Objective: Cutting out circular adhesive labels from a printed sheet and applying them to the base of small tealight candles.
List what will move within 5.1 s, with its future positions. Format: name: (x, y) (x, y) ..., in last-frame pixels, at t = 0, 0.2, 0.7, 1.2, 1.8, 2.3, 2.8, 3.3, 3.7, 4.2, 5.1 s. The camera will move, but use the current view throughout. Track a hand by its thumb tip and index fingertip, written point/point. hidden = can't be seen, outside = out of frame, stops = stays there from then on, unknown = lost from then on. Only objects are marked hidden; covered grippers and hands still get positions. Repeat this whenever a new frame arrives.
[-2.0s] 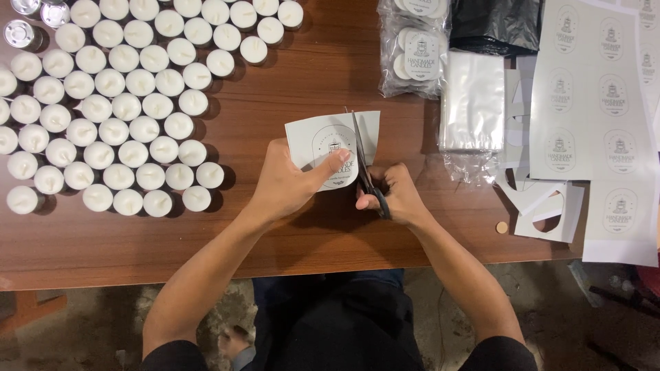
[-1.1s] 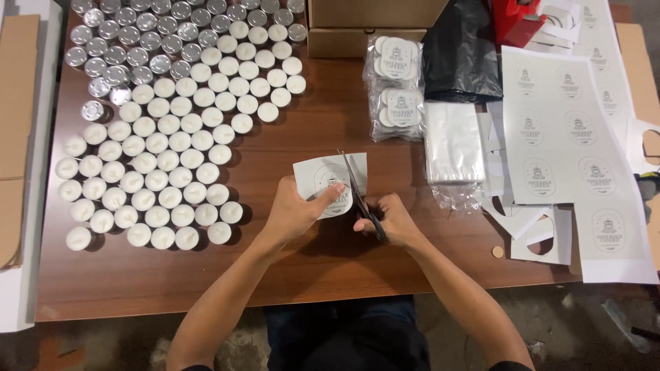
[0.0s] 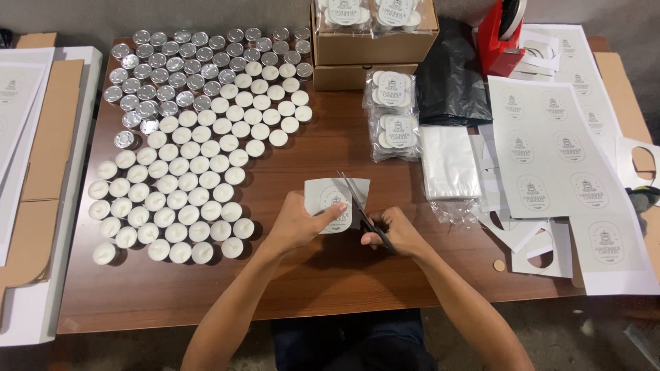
small printed label piece: (335, 204) (333, 205) (333, 205) (333, 206) (331, 208) (328, 210) (336, 180) (328, 187) stops
left hand: (341, 213)/(338, 213) (338, 213)/(335, 212) (337, 213)/(335, 212) (339, 214)/(337, 212) (336, 217)/(333, 217) (334, 219)/(327, 222) (336, 192)/(335, 187) (353, 187)/(344, 192) (350, 190)/(342, 193) (350, 196)/(342, 194) (349, 201)/(342, 194)
right hand: (355, 243)/(373, 244) (354, 244)/(373, 245) (356, 246)/(372, 245) (355, 246)/(372, 245) (354, 247)/(373, 247) (353, 248)/(373, 247) (352, 226)/(366, 236) (347, 237)/(365, 241) stops

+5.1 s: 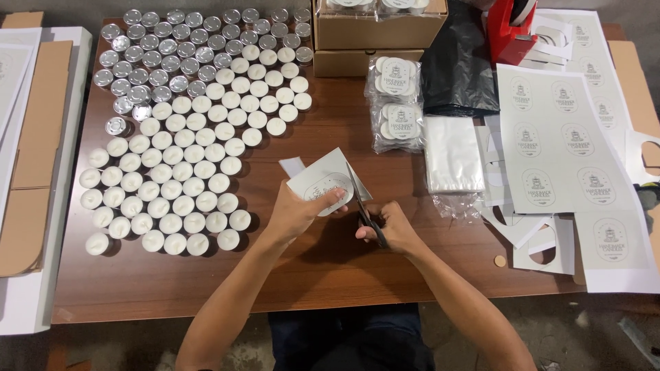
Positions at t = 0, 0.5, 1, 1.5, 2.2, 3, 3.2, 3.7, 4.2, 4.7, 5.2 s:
left hand: (349, 194)/(342, 187) (344, 195)/(337, 190) (342, 200)/(335, 193) (347, 181)/(338, 192) (347, 179)/(341, 185) (342, 186)/(336, 189) (341, 186)/(336, 189) (343, 186)/(338, 188) (343, 188)/(336, 189) (342, 191)/(337, 193) (343, 195)/(338, 194)

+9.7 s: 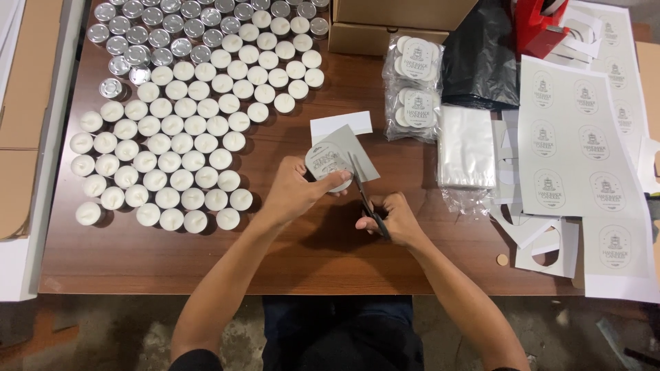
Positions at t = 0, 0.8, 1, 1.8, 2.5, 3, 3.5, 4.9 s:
left hand: (350, 175)/(348, 176) (350, 165)/(350, 173) (348, 166)/(349, 173) (349, 170)/(350, 176) (350, 172)/(350, 180) (353, 174)/(352, 180) (355, 161)/(354, 166) (354, 165)/(354, 174)

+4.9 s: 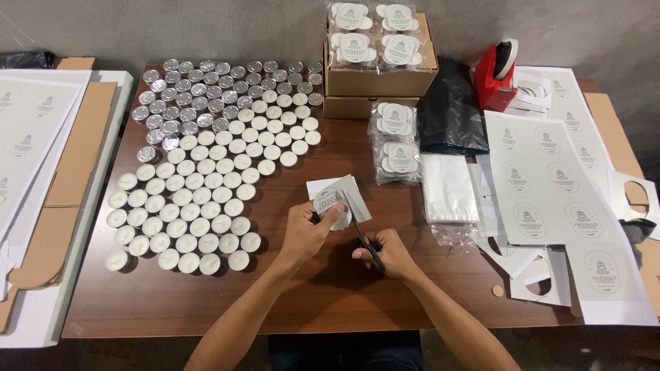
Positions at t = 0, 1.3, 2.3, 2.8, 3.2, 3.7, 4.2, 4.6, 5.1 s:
small printed label piece: (336, 204) (341, 211) (342, 217) (341, 219) (340, 219) (338, 221) (341, 217) (339, 221) (338, 224)
left hand: (345, 207)/(346, 215) (356, 213)/(350, 228) (343, 210)/(344, 224) (343, 211)/(341, 225) (340, 214)/(339, 227) (340, 215)/(339, 225) (348, 209)/(351, 216) (348, 216)/(346, 224) (344, 217)/(345, 223)

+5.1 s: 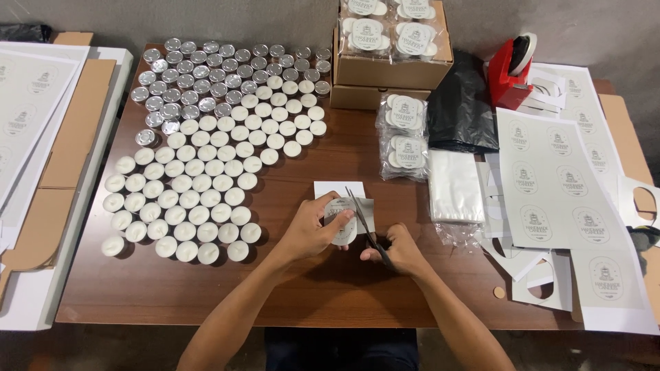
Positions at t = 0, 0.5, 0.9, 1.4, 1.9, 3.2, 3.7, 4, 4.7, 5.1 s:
small printed label piece: (343, 218) (343, 220) (342, 219) (331, 201) (326, 202) (344, 213) (344, 215) (344, 217) stops
left hand: (350, 212)/(351, 218) (352, 215)/(352, 219) (352, 214)/(353, 217) (336, 190)/(339, 197) (333, 189)/(334, 197) (351, 204)/(351, 212) (351, 204)/(352, 211) (351, 207)/(352, 213) (350, 213)/(352, 215) (352, 215)/(353, 217)

